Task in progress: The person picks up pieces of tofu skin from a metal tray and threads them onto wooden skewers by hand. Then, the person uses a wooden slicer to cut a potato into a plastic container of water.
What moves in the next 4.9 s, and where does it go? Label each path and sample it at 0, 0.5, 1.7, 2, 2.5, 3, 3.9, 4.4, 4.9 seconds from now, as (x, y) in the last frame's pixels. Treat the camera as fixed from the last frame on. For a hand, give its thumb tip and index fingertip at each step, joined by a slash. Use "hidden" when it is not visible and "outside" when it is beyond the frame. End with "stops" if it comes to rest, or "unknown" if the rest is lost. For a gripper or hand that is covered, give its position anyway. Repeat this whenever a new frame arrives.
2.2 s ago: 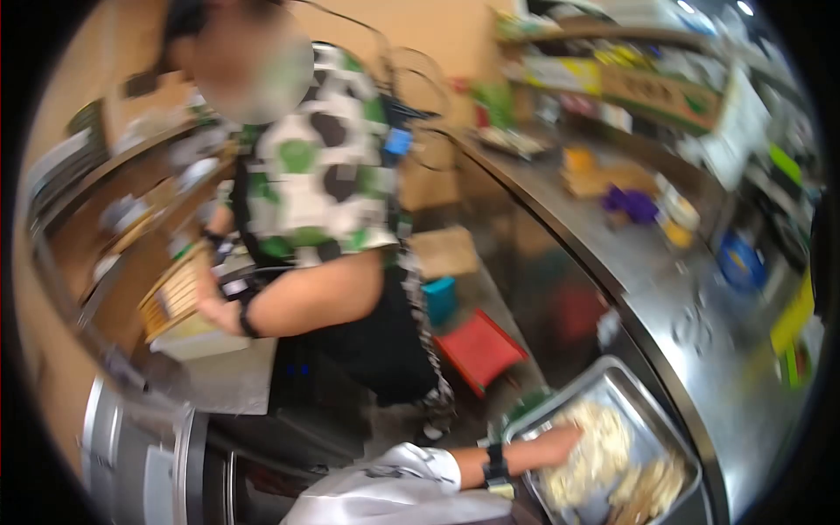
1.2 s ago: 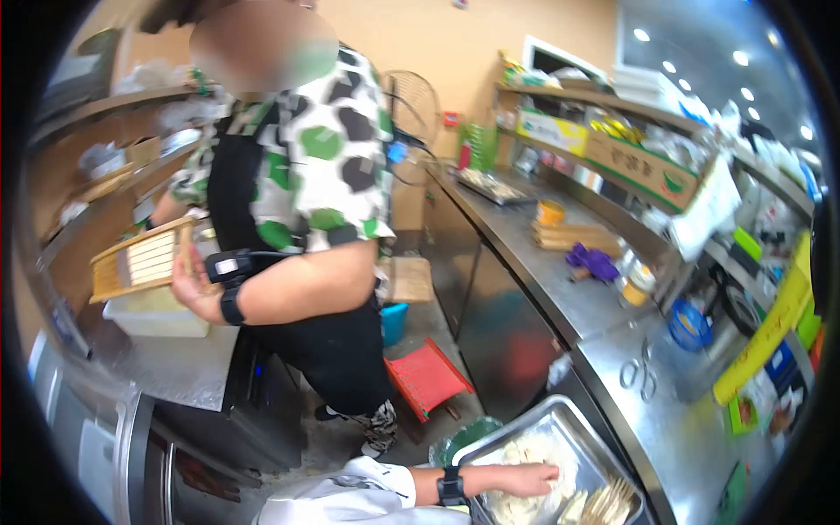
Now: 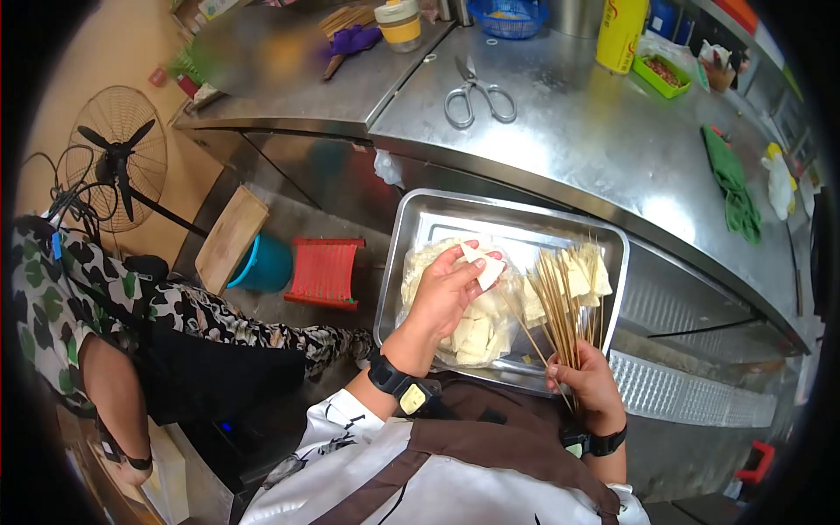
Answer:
bunch of wooden skewers: (562, 319) (559, 322) (560, 315) (560, 315) (562, 316) (563, 314) (565, 320) (565, 318) (571, 339)
triangular tofu skin piece: (487, 268) (483, 273) (505, 284) (505, 289) (510, 296) (520, 303) (529, 322) (526, 315) (523, 312)
left hand: (480, 259)/(482, 245) (479, 266)/(481, 249) (506, 287)/(510, 266) (490, 264)/(509, 266) (487, 264)/(509, 278) (497, 271)/(519, 281) (513, 297)/(531, 307) (529, 312)/(530, 292) (528, 309)/(530, 291)
right hand: (551, 369)/(556, 360) (551, 371)/(555, 364) (553, 364)/(558, 355) (552, 366)/(556, 358) (552, 368)/(555, 358) (554, 367)/(559, 358) (554, 369)/(558, 359) (559, 367)/(557, 357) (566, 382)/(560, 374)

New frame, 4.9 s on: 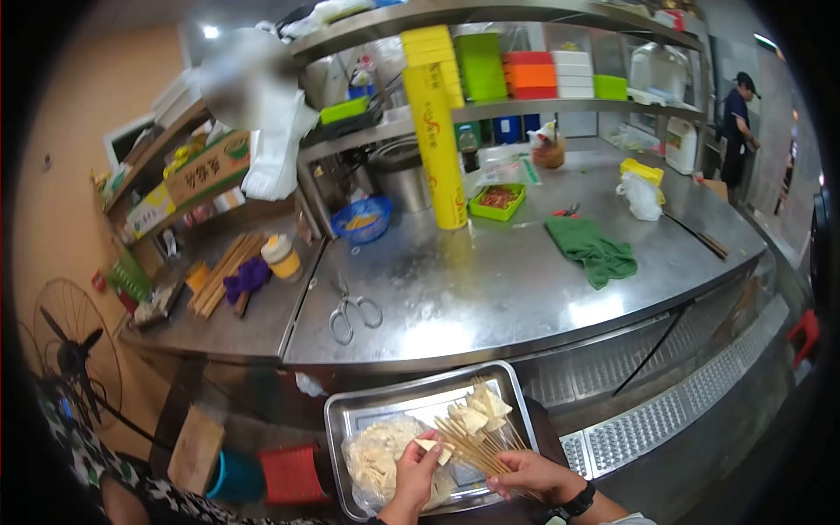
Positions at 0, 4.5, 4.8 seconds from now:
bunch of wooden skewers: (480, 453) (447, 463) (466, 448)
left hand: (439, 447)/(436, 435) (403, 465)/(402, 455) (377, 448)/(380, 440)
right hand: (493, 482)/(488, 479) (464, 491)/(466, 483) (479, 481)/(477, 470)

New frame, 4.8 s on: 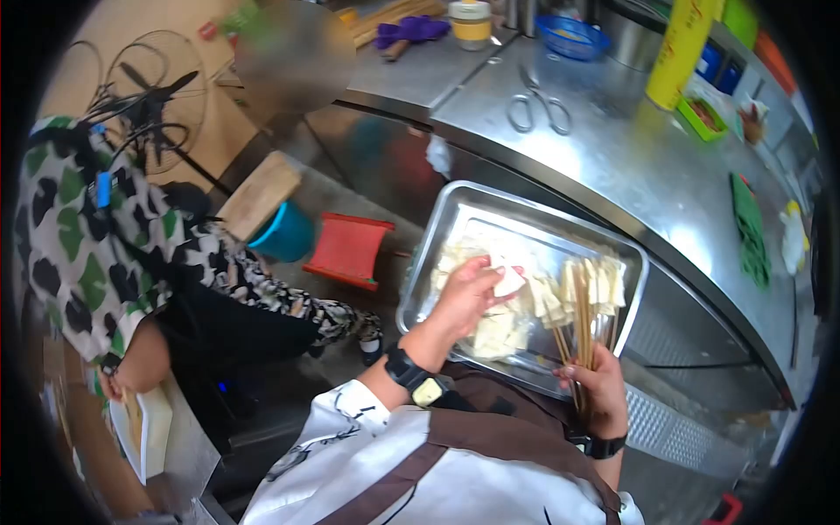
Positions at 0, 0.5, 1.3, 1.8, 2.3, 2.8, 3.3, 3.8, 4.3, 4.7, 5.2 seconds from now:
triangular tofu skin piece: (507, 280) (524, 273) (535, 284) (545, 298) (546, 302) (550, 314) (551, 325) (553, 339) (546, 336) (536, 329) (536, 325)
left hand: (502, 271)/(508, 262) (516, 264)/(522, 258) (533, 280)/(537, 266) (544, 296)/(551, 281) (542, 284)/(553, 285) (546, 296)/(555, 299) (547, 311)/(556, 310) (553, 324)/(561, 323) (545, 325)/(546, 323) (497, 300)/(485, 295) (480, 333)/(488, 313)
right hand: (570, 369)/(573, 355) (565, 367)/(565, 351) (569, 364)/(570, 350) (569, 364)/(570, 353) (567, 365)/(571, 356) (569, 367)/(572, 357) (566, 366)/(569, 357) (564, 369)/(566, 347) (575, 383)/(574, 375) (571, 381)/(564, 368) (566, 383)/(565, 370)

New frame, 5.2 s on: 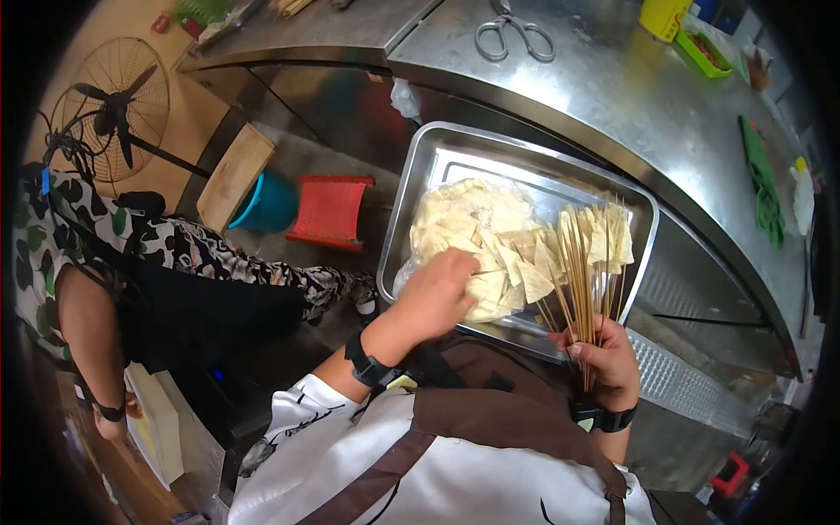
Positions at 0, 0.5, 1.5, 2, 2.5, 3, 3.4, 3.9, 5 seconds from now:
triangular tofu skin piece: hidden hidden (511, 231) (518, 232) (523, 240) (512, 243) (524, 248) (535, 257) (545, 280)
left hand: (469, 294)/(476, 270) (484, 283)/(498, 270) (504, 220)/(504, 204) (510, 225)/(512, 206) (517, 235)/(519, 217) (502, 235)/(505, 221) (517, 241)/(519, 225) (528, 254)/(536, 242) (540, 261)/(551, 265)
right hand: (572, 351)/(571, 334) (570, 347)/(574, 335) (569, 333)/(574, 329) (569, 330)/(574, 326) (571, 331)/(577, 323) (565, 337)/(572, 330) (566, 332)/(572, 324) (569, 327)/(573, 321) (568, 325)/(574, 320)

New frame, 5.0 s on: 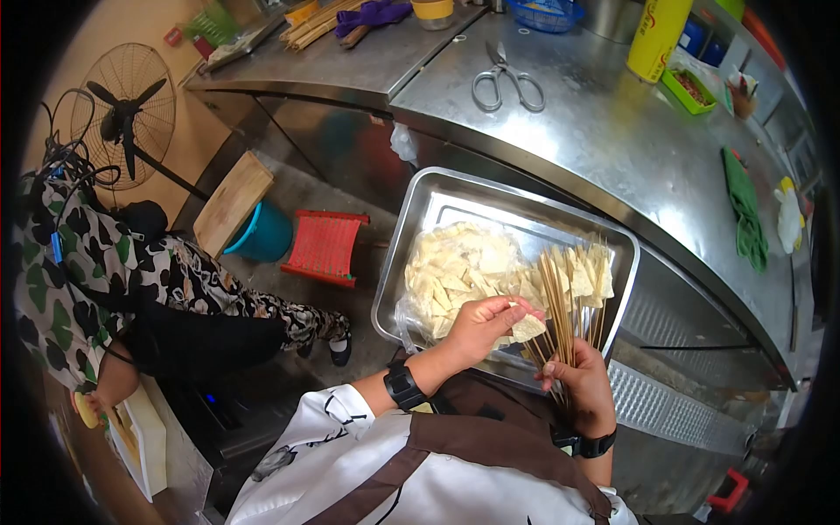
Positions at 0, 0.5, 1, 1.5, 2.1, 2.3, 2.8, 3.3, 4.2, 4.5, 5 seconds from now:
triangular tofu skin piece: (526, 325) (526, 316) (518, 306) (519, 307) hidden hidden hidden hidden hidden hidden hidden
triangular tofu skin piece: hidden hidden hidden hidden (493, 266) (495, 265) (497, 265) (505, 275) (510, 290) (514, 295) (524, 310)
left hand: (522, 308)/(533, 311) (523, 299)/(528, 299) (477, 324)/(475, 308) (479, 334)/(479, 315) (486, 266)/(487, 261) (489, 262)/(489, 261) (490, 263)/(495, 257) (497, 275)/(495, 260) (501, 279)/(506, 265) (504, 283)/(514, 272) (516, 297)/(523, 291)
right hand: (548, 365)/(554, 360) (566, 365)/(568, 357) (559, 378)/(552, 364) (556, 379)/(554, 365) (550, 378)/(551, 364) stops

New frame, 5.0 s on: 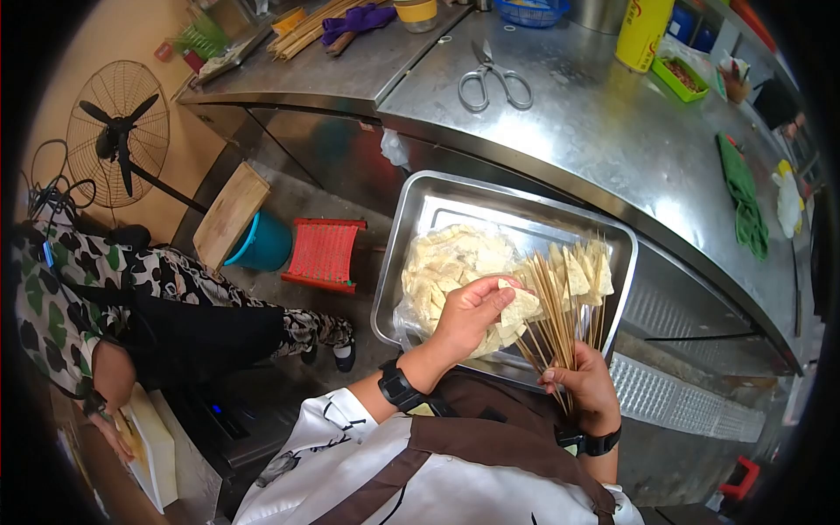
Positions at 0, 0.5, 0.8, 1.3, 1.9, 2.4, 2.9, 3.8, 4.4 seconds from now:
triangular tofu skin piece: (520, 304) (520, 311) (522, 310) (518, 308) (508, 323) (500, 322) (507, 327) hidden hidden
triangular tofu skin piece: hidden hidden hidden hidden hidden hidden (463, 312) (489, 265) (493, 267)
left hand: (510, 291)/(518, 286) (513, 296)/(521, 290) (515, 292)/(523, 288) (515, 293)/(521, 288) (473, 290)/(470, 279) (449, 341)/(456, 326) (467, 322)/(458, 306) (484, 258)/(490, 254) (492, 268)/(495, 253)

